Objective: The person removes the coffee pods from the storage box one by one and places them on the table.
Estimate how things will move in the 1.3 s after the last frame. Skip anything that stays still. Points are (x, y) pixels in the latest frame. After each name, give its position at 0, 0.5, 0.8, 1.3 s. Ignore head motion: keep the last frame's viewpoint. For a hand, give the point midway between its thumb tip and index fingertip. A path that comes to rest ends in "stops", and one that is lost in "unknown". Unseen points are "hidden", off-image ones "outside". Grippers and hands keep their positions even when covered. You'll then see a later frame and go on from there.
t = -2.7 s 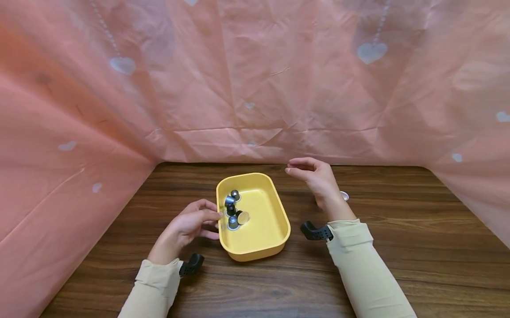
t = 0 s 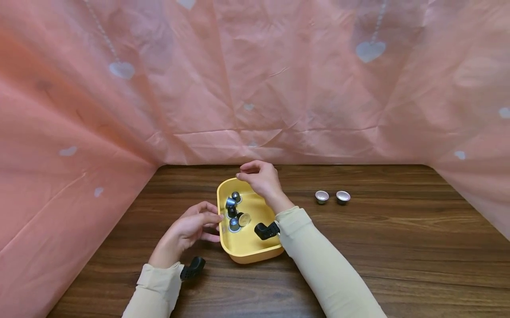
right hand: (244, 172) (236, 178) (235, 186) (237, 191)

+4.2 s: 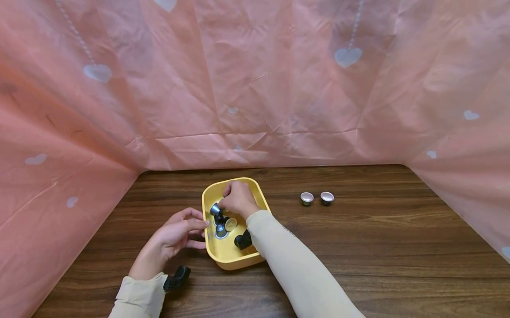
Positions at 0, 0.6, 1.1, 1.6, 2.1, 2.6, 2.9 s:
dark coffee pod with silver lid: (221, 204) (222, 203) (224, 201) (225, 200) (224, 198) (225, 196) (224, 192)

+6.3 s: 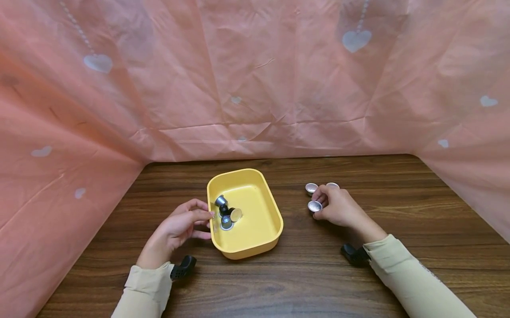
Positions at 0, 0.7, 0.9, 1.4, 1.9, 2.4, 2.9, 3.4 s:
right hand: (318, 211) (317, 207) (319, 199) (338, 172) (327, 176) (308, 178) (285, 175) (260, 175)

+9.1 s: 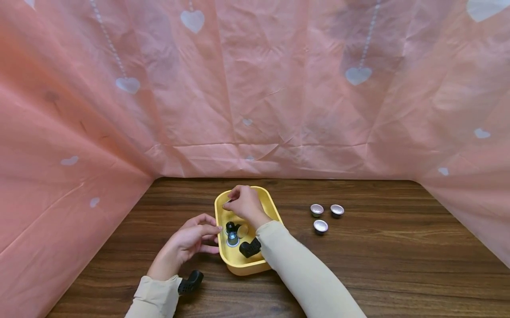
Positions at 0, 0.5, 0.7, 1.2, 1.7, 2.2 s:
metallic blue coffee pod with silver lid: (228, 203) (230, 186) (232, 184) (232, 181) (234, 172) (251, 155)
right hand: (230, 202) (234, 185) (235, 182) (236, 179) (238, 170) (256, 155)

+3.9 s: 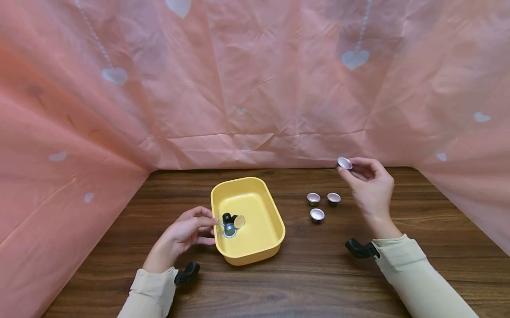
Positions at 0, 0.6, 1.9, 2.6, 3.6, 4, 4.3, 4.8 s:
metallic blue coffee pod with silver lid: (344, 164) (346, 178) (334, 198) (336, 209) (337, 214) stops
right hand: (348, 167) (349, 180) (339, 199) (338, 208) (340, 214) (345, 196) (350, 184) (351, 180)

